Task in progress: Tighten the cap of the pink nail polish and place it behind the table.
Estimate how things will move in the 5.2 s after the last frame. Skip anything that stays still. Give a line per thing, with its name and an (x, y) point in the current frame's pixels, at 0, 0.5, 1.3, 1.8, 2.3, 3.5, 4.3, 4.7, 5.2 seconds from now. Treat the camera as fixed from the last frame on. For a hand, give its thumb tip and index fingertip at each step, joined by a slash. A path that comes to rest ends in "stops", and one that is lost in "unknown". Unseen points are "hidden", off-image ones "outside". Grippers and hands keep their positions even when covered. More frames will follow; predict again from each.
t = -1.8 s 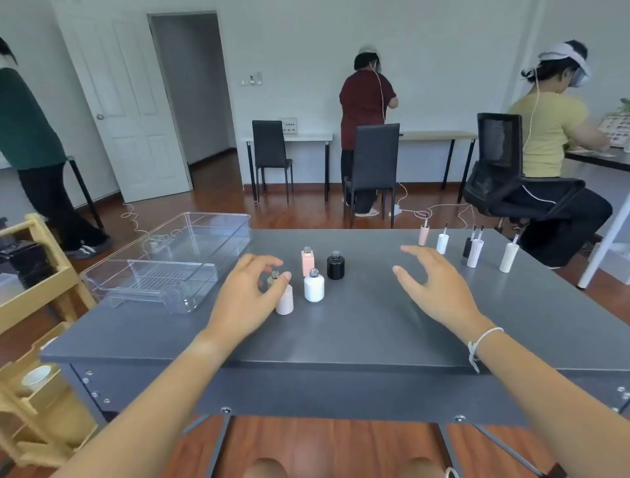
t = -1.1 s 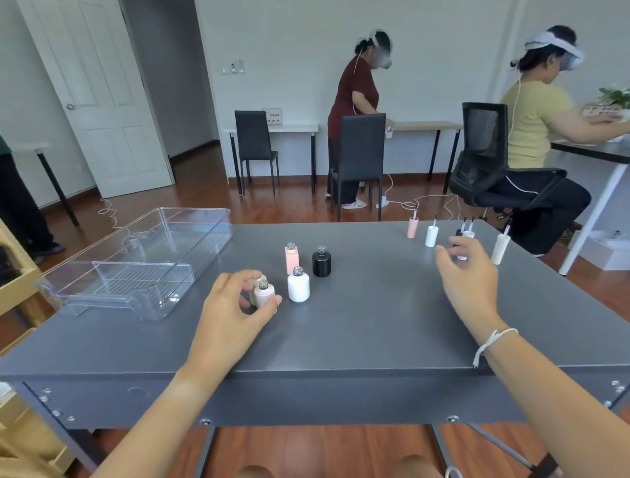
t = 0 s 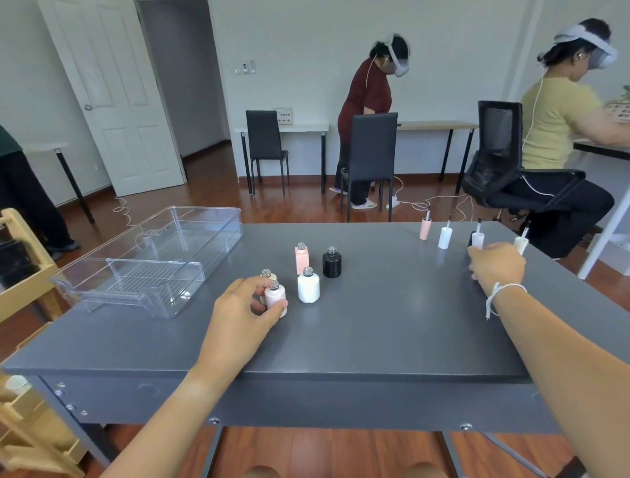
pale pink nail polish bottle: (276, 299) (275, 299) (360, 279) (393, 270) (389, 266) (392, 273) stops
pale pink brush cap: (476, 243) (477, 246) (439, 253) (436, 247) (453, 246) (438, 254) (420, 264) stops
left hand: (280, 304)/(279, 284) (282, 304)/(280, 286) (365, 283)/(371, 265) (400, 273)/(404, 260) (396, 273)/(394, 252) (402, 280)/(402, 261) stops
right hand: (477, 243)/(472, 262) (483, 240)/(474, 263) (431, 255)/(432, 266) (435, 251)/(418, 245) (453, 236)/(449, 245) (433, 245)/(434, 252) (415, 256)/(428, 269) (419, 259)/(428, 268) (425, 256)/(430, 261)

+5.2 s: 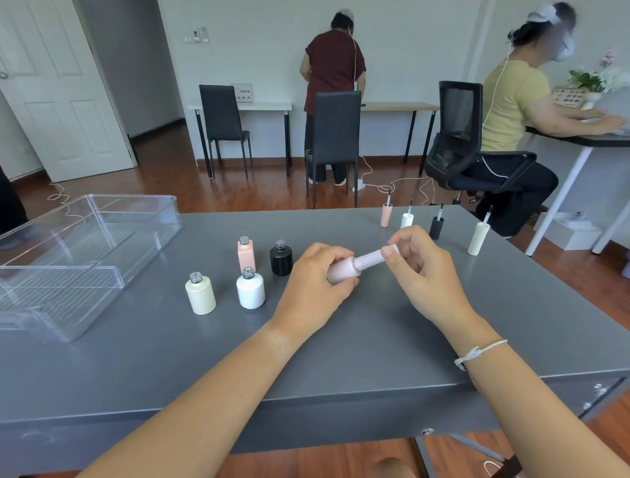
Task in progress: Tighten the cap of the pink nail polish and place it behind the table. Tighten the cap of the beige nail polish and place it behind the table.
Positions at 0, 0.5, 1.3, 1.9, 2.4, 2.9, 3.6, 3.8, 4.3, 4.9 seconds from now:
pale pink nail polish bottle: (343, 271) (343, 271) (343, 271) (351, 224) (347, 222) stops
pale pink brush cap: (374, 258) (376, 258) (375, 257) (357, 197) (348, 198) stops
beige brush cap: (478, 238) (478, 238) (478, 238) (478, 238) (478, 238) (478, 238) (478, 238) (478, 238) (481, 234) (455, 236)
left hand: (355, 277)/(358, 258) (355, 277)/(357, 258) (356, 276)/(358, 257) (354, 282)/(342, 266) (353, 283)/(342, 267) (353, 284)/(342, 267) (345, 284)/(344, 278) (345, 284)/(343, 282) (347, 285)/(345, 280) (346, 283)/(350, 269)
right hand: (383, 249)/(388, 255) (383, 253)/(383, 255) (383, 249)/(384, 256) (358, 183)/(354, 186) (348, 185)/(345, 186) (358, 198)/(355, 185) (452, 230)/(453, 238) (474, 226)/(493, 236) (478, 228)/(486, 233) (454, 225)/(457, 232)

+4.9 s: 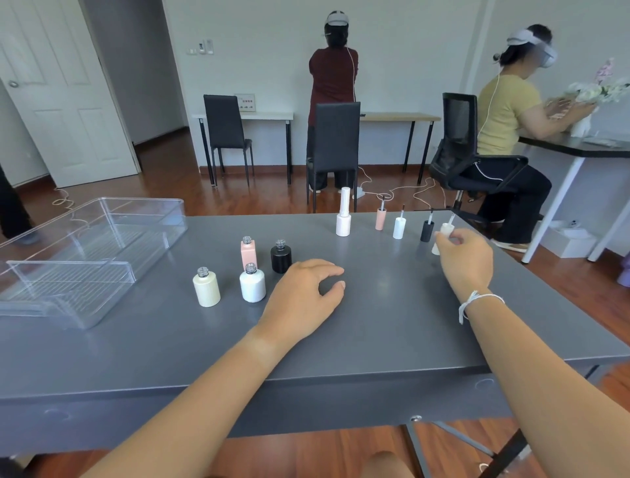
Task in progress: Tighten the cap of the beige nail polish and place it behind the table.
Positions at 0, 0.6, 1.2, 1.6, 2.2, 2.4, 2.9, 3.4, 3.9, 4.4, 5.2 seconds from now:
beige nail polish bottle: (206, 289) (206, 289) (212, 235) (311, 250) (315, 264) (316, 266) (316, 269) (315, 272) (318, 276) stops
beige brush cap: (443, 238) (335, 253) (334, 246) (379, 226) (378, 236) (377, 237) (372, 242) (370, 248) (363, 254) (350, 260) (348, 261)
left hand: (340, 279)/(344, 266) (202, 281)/(198, 245) (221, 239)/(217, 227) (320, 260)/(323, 239) (325, 274)/(327, 254) (325, 277)/(327, 255) (325, 280)/(328, 257) (325, 282)/(328, 258) (329, 287)/(333, 265) stops
right hand: (442, 228)/(445, 235) (332, 246)/(337, 255) (336, 242)/(328, 240) (383, 226)/(374, 220) (375, 230)/(374, 236) (372, 232)/(369, 237) (368, 238)/(365, 242) (366, 244)/(364, 248) (354, 250)/(357, 254) (348, 255)/(347, 262) (347, 244)/(352, 260)

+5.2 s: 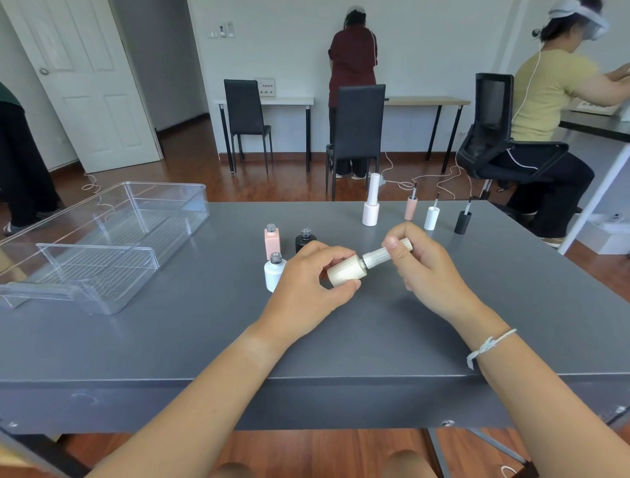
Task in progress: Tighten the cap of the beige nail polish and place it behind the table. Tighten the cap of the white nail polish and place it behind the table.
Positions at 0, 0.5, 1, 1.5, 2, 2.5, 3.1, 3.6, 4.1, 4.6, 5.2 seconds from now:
beige nail polish bottle: (345, 271) (345, 272) (346, 272) (346, 272) (347, 274) (348, 274) (350, 272) (361, 209) (351, 212) stops
beige brush cap: (386, 253) (383, 255) (383, 254) (384, 255) (383, 259) (384, 260) (382, 254) (371, 179) (353, 187) stops
left hand: (357, 281)/(363, 257) (357, 282)/(362, 258) (358, 282)/(362, 258) (358, 283)/(362, 259) (358, 285)/(362, 260) (360, 285)/(364, 259) (363, 283)/(367, 258) (358, 287)/(355, 267) stops
right hand: (382, 235)/(386, 252) (386, 235)/(392, 256) (389, 238)/(392, 253) (392, 244)/(393, 254) (386, 242)/(398, 264) (387, 243)/(399, 265) (390, 237)/(397, 257) (369, 162)/(372, 170) (353, 178)/(350, 182) (355, 179)/(349, 181) (385, 207)/(380, 201)

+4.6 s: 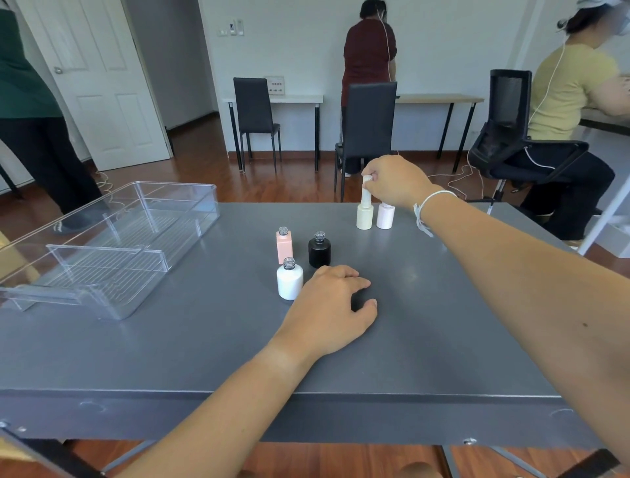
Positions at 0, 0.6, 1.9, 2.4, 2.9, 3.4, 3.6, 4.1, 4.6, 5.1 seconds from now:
white nail polish bottle: (289, 281) (289, 281) (290, 280) (291, 279) (293, 276) (377, 258) (385, 254) (380, 253) stops
white brush cap: hidden hidden (448, 219) (443, 221) (436, 225) (427, 232) (431, 222) (428, 220) stops
left hand: (375, 295)/(371, 272) (373, 295)/(371, 273) (307, 281)/(291, 257) (300, 283)/(294, 262) (302, 279)/(297, 256) (386, 267)/(389, 241) (393, 263)/(398, 235) (387, 257)/(384, 234) stops
right hand: (370, 180)/(364, 182) (403, 210)/(398, 203) (446, 217)/(447, 226) (445, 214)/(446, 221) (439, 218)/(439, 224) (423, 228)/(423, 232) (427, 216)/(417, 217) (424, 218)/(411, 207) (423, 219)/(423, 219) (421, 219)/(420, 220)

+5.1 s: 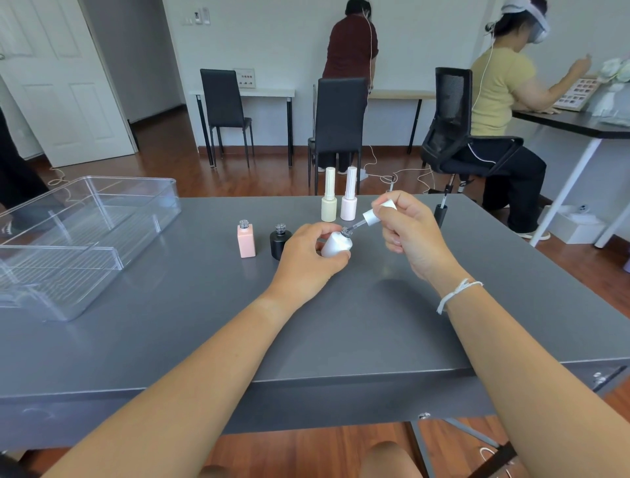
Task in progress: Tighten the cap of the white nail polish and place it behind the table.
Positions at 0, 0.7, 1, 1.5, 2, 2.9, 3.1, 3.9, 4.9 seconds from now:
white brush cap: (379, 212) (362, 233) (361, 232) (360, 230) (360, 231) stops
right hand: (377, 209)/(375, 210) (349, 224)/(372, 237) (363, 226)/(353, 233) (360, 226)/(359, 225) (362, 223)/(362, 227) (360, 221)/(366, 230) (363, 212)/(384, 242) (359, 217)/(370, 236) (360, 224)/(364, 235)

